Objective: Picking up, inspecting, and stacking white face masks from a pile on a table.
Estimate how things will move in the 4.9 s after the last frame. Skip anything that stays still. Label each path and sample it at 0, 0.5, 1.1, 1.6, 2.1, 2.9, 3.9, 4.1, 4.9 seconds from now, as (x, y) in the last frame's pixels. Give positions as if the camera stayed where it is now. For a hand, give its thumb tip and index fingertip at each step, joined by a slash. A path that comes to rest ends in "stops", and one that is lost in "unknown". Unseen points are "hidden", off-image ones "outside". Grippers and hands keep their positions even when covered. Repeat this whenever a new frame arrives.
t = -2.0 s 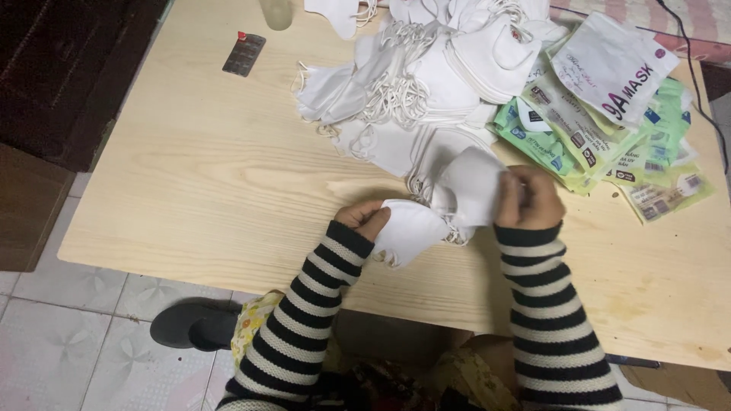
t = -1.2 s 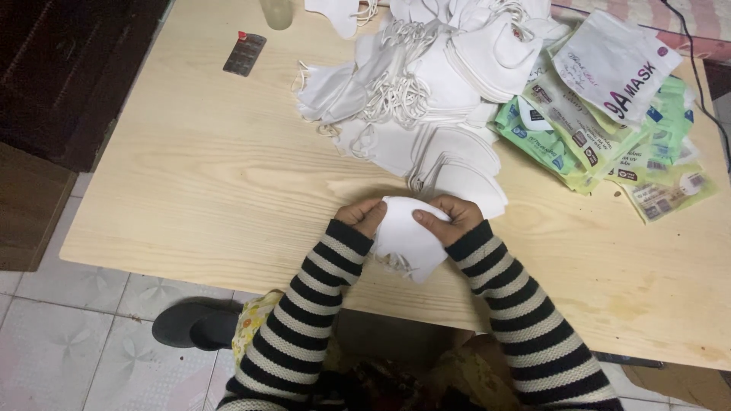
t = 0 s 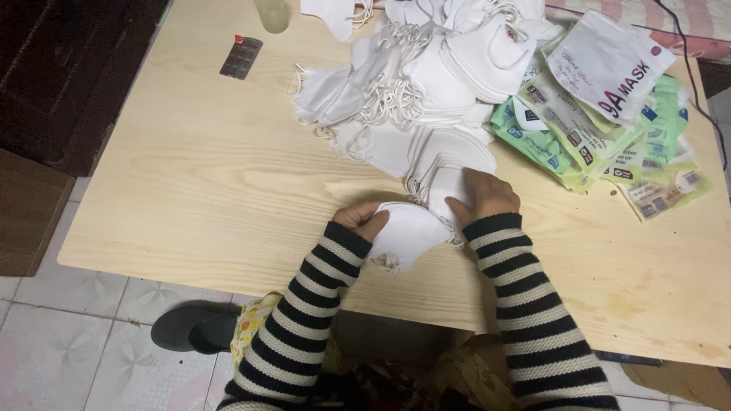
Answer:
white face mask: (453, 193) (452, 200) (411, 242) (407, 241) hidden hidden hidden hidden hidden
white face mask: hidden hidden (467, 191) (467, 191) (467, 191) (455, 199) (408, 250) (409, 249) hidden
right hand: (451, 198)/(469, 172) (476, 179)/(481, 178) (417, 213)/(425, 209) (412, 211)/(420, 211) (435, 192)/(448, 186) (457, 197)/(467, 188) (404, 222)/(411, 231) (406, 221)/(415, 232) (445, 196)/(464, 176)

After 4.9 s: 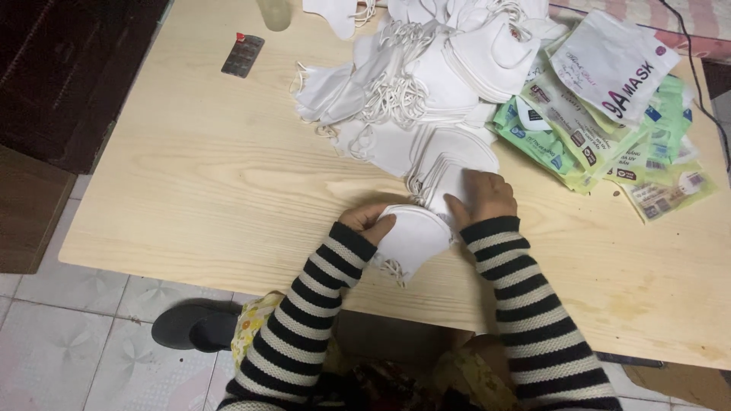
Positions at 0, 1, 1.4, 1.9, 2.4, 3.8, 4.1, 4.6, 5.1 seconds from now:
white face mask: (455, 194) (452, 203) (471, 202) (476, 234) (465, 270) (407, 245) (413, 240) hidden hidden
left hand: (399, 215)/(401, 205) (395, 217)/(399, 205) (393, 214)/(396, 203) (387, 212)/(391, 203) (387, 211)/(391, 202) (404, 223)/(406, 211) (408, 231)/(409, 197) (400, 233)/(413, 219) (401, 227)/(408, 214)
right hand: (447, 196)/(468, 175) (452, 194)/(461, 192) (475, 187)/(508, 161) (496, 198)/(502, 191) (512, 233)/(508, 218) (407, 222)/(416, 197) (411, 227)/(416, 205) (475, 196)/(504, 171) (507, 185)/(510, 181)

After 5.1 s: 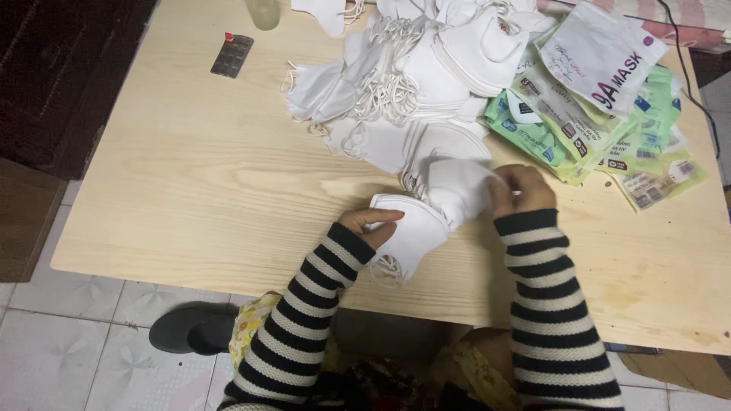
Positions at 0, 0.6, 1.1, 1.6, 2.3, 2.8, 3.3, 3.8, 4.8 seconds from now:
white face mask: (459, 188) (417, 225) (414, 227) hidden hidden hidden hidden hidden hidden
white face mask: hidden (452, 182) (452, 182) (452, 182) (453, 187) (453, 188) (450, 219) (420, 231) (412, 232)
left hand: (394, 223)/(400, 210) (386, 201)/(393, 214) (378, 209)/(383, 223) stops
right hand: (497, 178)/(500, 174) (444, 210)/(446, 203) (463, 188)/(475, 174) (469, 196)/(490, 170) (463, 194)/(478, 174) (480, 180)/(486, 177) (469, 195)/(476, 183) (439, 208)/(442, 204) (463, 200)/(480, 173)

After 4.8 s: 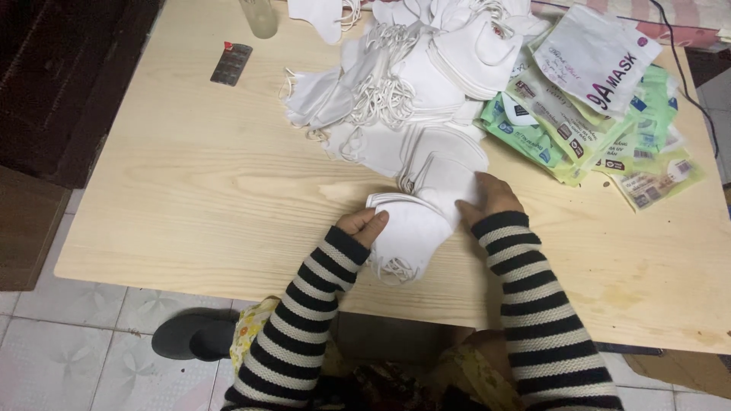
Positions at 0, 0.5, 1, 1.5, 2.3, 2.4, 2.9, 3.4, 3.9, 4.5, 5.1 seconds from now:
white face mask: (449, 185) (454, 182) (429, 216) (413, 228) (414, 231) (414, 231) hidden hidden hidden hidden hidden
white face mask: hidden hidden hidden (448, 176) (448, 176) (448, 176) (448, 176) (445, 184) (442, 184) (437, 219) (410, 230)
right hand: (461, 201)/(478, 174) (492, 176)/(496, 173) (454, 201)/(458, 194) (435, 213)/(438, 209) (435, 209)/(439, 205) (449, 196)/(452, 193) (462, 199)/(486, 170) (461, 195)/(474, 178) (467, 190)/(475, 186) (461, 197)/(464, 192) (430, 211)/(434, 210)

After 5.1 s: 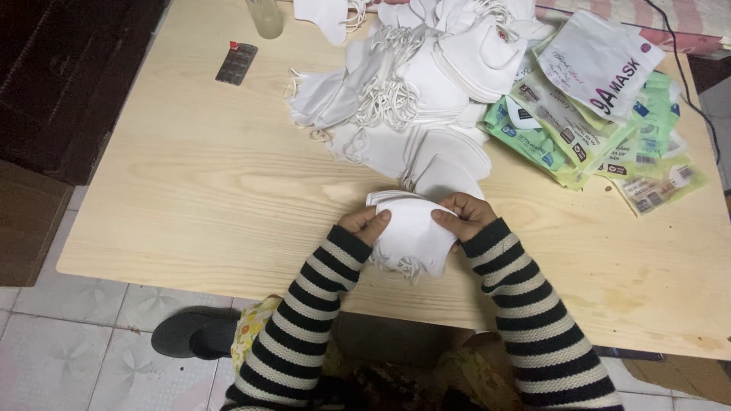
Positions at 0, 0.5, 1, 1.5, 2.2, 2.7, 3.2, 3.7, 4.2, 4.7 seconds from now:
white face mask: (448, 178) (448, 178) (448, 178) (448, 178) (444, 193) (472, 195) (421, 234) (419, 236) hidden hidden
right hand: (433, 214)/(437, 213) (465, 204)/(480, 186) (471, 202)/(484, 184) (460, 207)/(476, 186) (462, 207)/(468, 198) (491, 190)/(499, 173) (447, 219)/(445, 208) (452, 207)/(450, 194) (455, 209)/(477, 190) (480, 185)/(490, 182)

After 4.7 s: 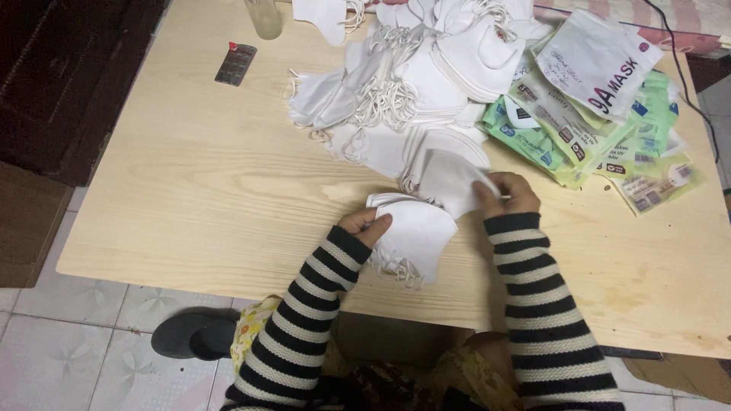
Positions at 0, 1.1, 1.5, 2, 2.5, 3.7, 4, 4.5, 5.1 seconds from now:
white face mask: (453, 183) (475, 208) (415, 231) (415, 231) (412, 232) hidden hidden hidden hidden
white face mask: hidden hidden (448, 161) (448, 161) (448, 161) (448, 161) (448, 161) (449, 167) (459, 184)
left hand: (384, 218)/(388, 217) (383, 213)/(387, 213) (386, 204)/(394, 206) (384, 203)/(391, 202) (382, 203)/(390, 213) (387, 218)/(388, 213) (388, 219)/(388, 212) (388, 220)/(386, 213) (381, 214)/(382, 209)
right hand: (479, 183)/(488, 180) (516, 190)/(517, 173) (439, 208)/(442, 198) (440, 209)/(447, 203) (441, 210)/(447, 205) (465, 189)/(477, 176) (465, 194)/(485, 177) (486, 177)/(492, 176) (511, 182)/(514, 175)

